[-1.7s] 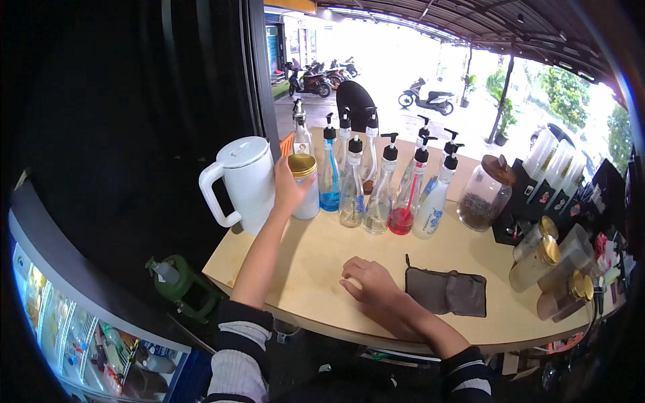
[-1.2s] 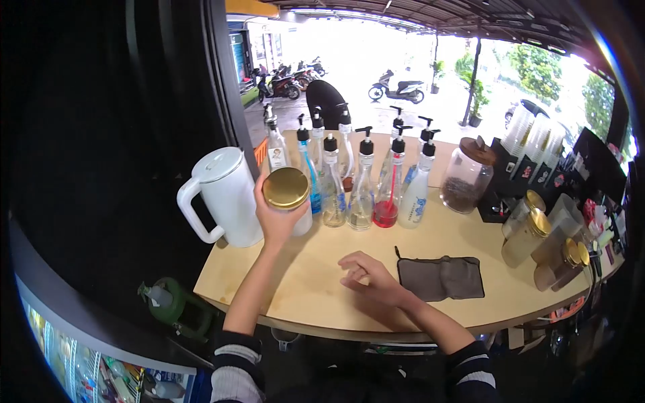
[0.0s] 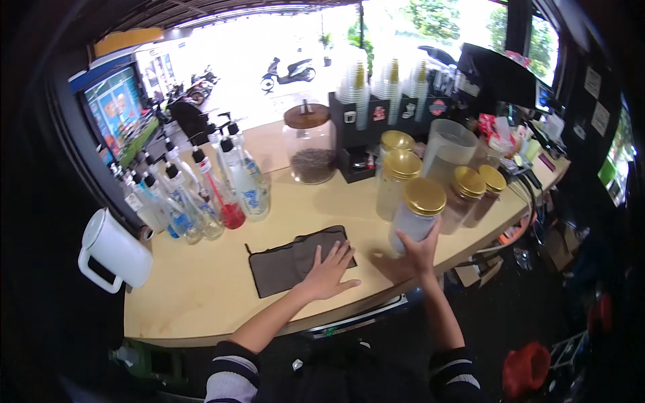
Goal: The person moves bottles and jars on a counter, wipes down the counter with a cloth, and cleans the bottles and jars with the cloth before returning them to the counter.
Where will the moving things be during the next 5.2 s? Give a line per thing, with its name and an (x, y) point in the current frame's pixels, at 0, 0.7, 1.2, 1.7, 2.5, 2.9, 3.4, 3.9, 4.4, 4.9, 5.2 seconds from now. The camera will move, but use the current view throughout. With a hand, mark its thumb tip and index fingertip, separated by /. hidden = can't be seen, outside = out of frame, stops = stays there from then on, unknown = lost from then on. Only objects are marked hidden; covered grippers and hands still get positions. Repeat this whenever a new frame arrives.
dark gray cloth: (299, 261) (296, 261) (326, 219) (315, 219) (292, 218) (292, 218) (292, 218) (319, 221) (291, 203) (268, 223) (286, 231)
pump bottle with milky white liquid: (246, 184) (246, 184) (246, 181) (229, 221) (171, 244) stops
clear pump bottle with pale liquid and blue print: (252, 168) (252, 168) (252, 168) (252, 168) (252, 168) (249, 171) (256, 191) (254, 196) stops
left hand: (359, 283)/(350, 249) (243, 229)/(230, 215) (253, 173)/(231, 164) (225, 209)/(220, 200) (165, 239)/(153, 233) (201, 234)/(184, 222) (222, 187)/(202, 176) (224, 203)/(214, 188) (253, 176)/(251, 171) stops
right hand: (397, 232)/(429, 209) (281, 285)/(262, 272) (308, 227)/(304, 211) unknown

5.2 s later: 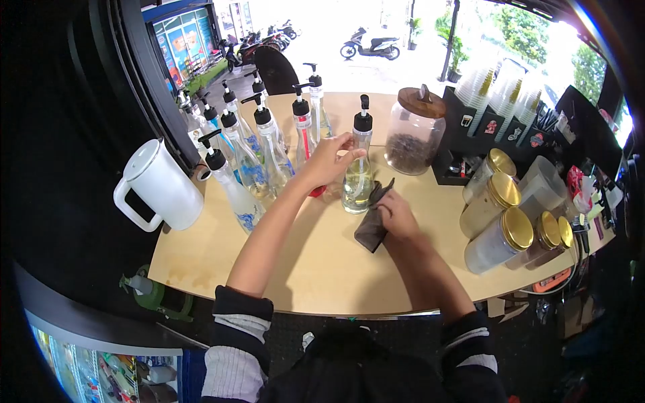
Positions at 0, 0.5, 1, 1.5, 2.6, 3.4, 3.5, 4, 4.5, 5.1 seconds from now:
dark gray cloth: (374, 219) (402, 204) (393, 212) (391, 220) (419, 207) (407, 225) (401, 218) (376, 174) (368, 169) (378, 195)
clear pump bottle with pale liquid and blue print: (358, 173) (357, 177) (312, 194) (312, 193) (312, 193) (312, 193) (312, 193) (312, 186) stops
left hand: (364, 152)/(357, 147) (367, 164)/(353, 149) (311, 185)/(303, 160) (297, 202)/(275, 171) (384, 186)/(381, 182) (353, 221)/(358, 209) (344, 225)/(348, 212) (317, 200)/(290, 172) stops
right hand: (382, 207)/(378, 207) (425, 179)/(420, 172) (422, 181)/(416, 173) (388, 224)/(378, 213) (452, 197)/(452, 193) (424, 221)/(420, 209) (405, 217)/(398, 202) (357, 174)/(359, 161) (345, 173)/(342, 158) (360, 212)/(351, 193)

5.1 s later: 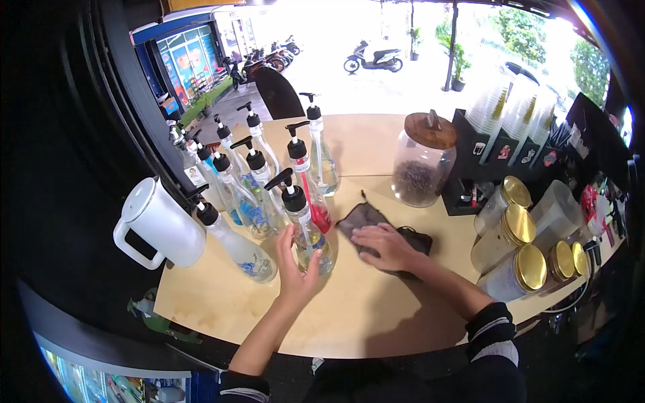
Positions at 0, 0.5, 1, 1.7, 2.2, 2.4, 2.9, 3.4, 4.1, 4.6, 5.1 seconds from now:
dark gray cloth: (384, 238) (384, 202) (422, 263) (407, 258) (428, 255) (428, 256) (426, 256) (426, 257) (427, 256) (427, 246) (384, 271)
clear pump bottle with pale liquid and blue print: (309, 237) (309, 236) (309, 242) (309, 234) (358, 207) (372, 178) (376, 164) (375, 160) (380, 158) stops
left hand: (317, 252)/(289, 225) (318, 252)/(290, 226) (318, 253)/(288, 223) (330, 263)/(301, 234) (375, 232)/(356, 203) (383, 202)/(366, 172) (384, 184)/(372, 158) (384, 178)/(359, 158) (386, 180)/(371, 155) (384, 265)/(382, 230) (250, 259)/(218, 246)
right hand: (366, 254)/(356, 234) (357, 191)/(365, 175) (393, 259)/(398, 237) (386, 267)/(378, 246) (403, 252)/(406, 234) (404, 252)/(407, 234) (403, 252)/(407, 234) (404, 252)/(407, 234) (404, 252)/(407, 234) (404, 243)/(401, 225) (366, 277)/(358, 259)

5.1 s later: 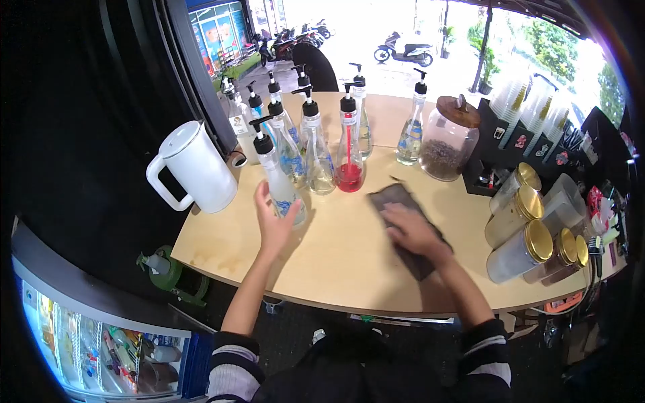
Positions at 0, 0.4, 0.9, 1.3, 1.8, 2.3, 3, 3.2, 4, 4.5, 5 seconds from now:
dark gray cloth: (408, 230) (408, 249) (282, 233) stops
pump bottle with milky white liquid: (281, 188) (255, 190) (224, 184) stops
clear pump bottle with blue print: (317, 156) (317, 156) (317, 156) (317, 156) (314, 156) (388, 171) (494, 186) (496, 187) (505, 188) stops
clear pump bottle with yellowish residue: (288, 150) (288, 150) (288, 150) (288, 150) (288, 150) (296, 149) (462, 184) (481, 194) (487, 207) stops
pump bottle with red syrup: (349, 153) (349, 153) (349, 153) (349, 153) (349, 153) (349, 153) (349, 153) (349, 153) (349, 153) (352, 152) (397, 163)
left hand: (290, 198)/(261, 182) (271, 205)/(251, 183) (239, 195)/(219, 177) (235, 195)/(213, 178) (266, 165)/(254, 152) (297, 133)/(289, 128) (475, 168)/(470, 153) (495, 180)/(490, 164) (501, 204)/(495, 178) (358, 141)/(338, 127) (410, 152)/(399, 138)
right hand: (392, 231)/(387, 214) (389, 241)/(394, 220) (259, 236)/(254, 217) (280, 192)/(284, 161) (301, 131)/(314, 113) (403, 126)/(412, 118) (507, 156)/(511, 148) (510, 160)/(516, 154) (520, 170)/(527, 156) (469, 214)/(475, 211) (470, 240)/(475, 237)

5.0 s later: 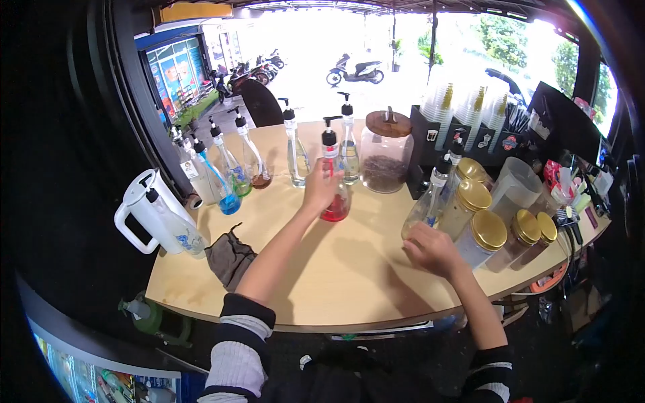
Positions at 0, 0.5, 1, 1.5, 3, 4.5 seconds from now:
dark gray cloth: (231, 260) (231, 260) (235, 268) (295, 253) (301, 199) (322, 213)
pump bottle with red syrup: (334, 184) (377, 184) stops
pump bottle with clear liquid: (296, 155) (296, 155) (296, 155) (296, 155) (233, 208) (247, 199)
left hand: (340, 173)/(329, 161) (391, 175)/(377, 158) (221, 262)/(209, 244) (251, 217)/(246, 201) (226, 191)/(228, 189) (245, 185)/(244, 177)
right hand: (409, 244)/(414, 241) (414, 258)/(417, 256) (246, 275)/(236, 259) (279, 261)/(281, 238) (289, 201)/(284, 190) (306, 217)/(304, 200)

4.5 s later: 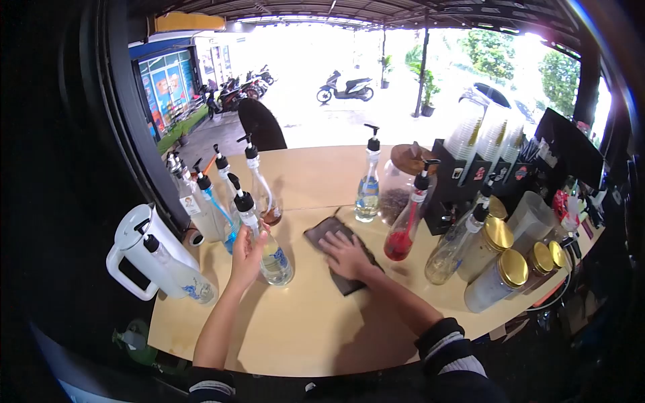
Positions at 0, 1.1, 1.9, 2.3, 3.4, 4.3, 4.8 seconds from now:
dark gray cloth: (342, 254) (347, 268) (346, 269) (355, 274) (354, 271) (294, 256) (288, 269)
pump bottle with clear liquid: (266, 248) (339, 185) (342, 186) (343, 183) (343, 186) stops
left hand: (265, 234)/(262, 222) (346, 168)/(337, 164) (351, 195)/(336, 177) (378, 191)/(363, 168) (354, 189)/(334, 172) (203, 307)/(188, 294) (176, 263)/(174, 257)
right hand: (327, 260)/(322, 241) (329, 283)/(321, 262) (329, 283)/(321, 262) (329, 282)/(323, 262) (330, 283)/(322, 263) (279, 262)/(274, 244) (279, 269)/(270, 257)

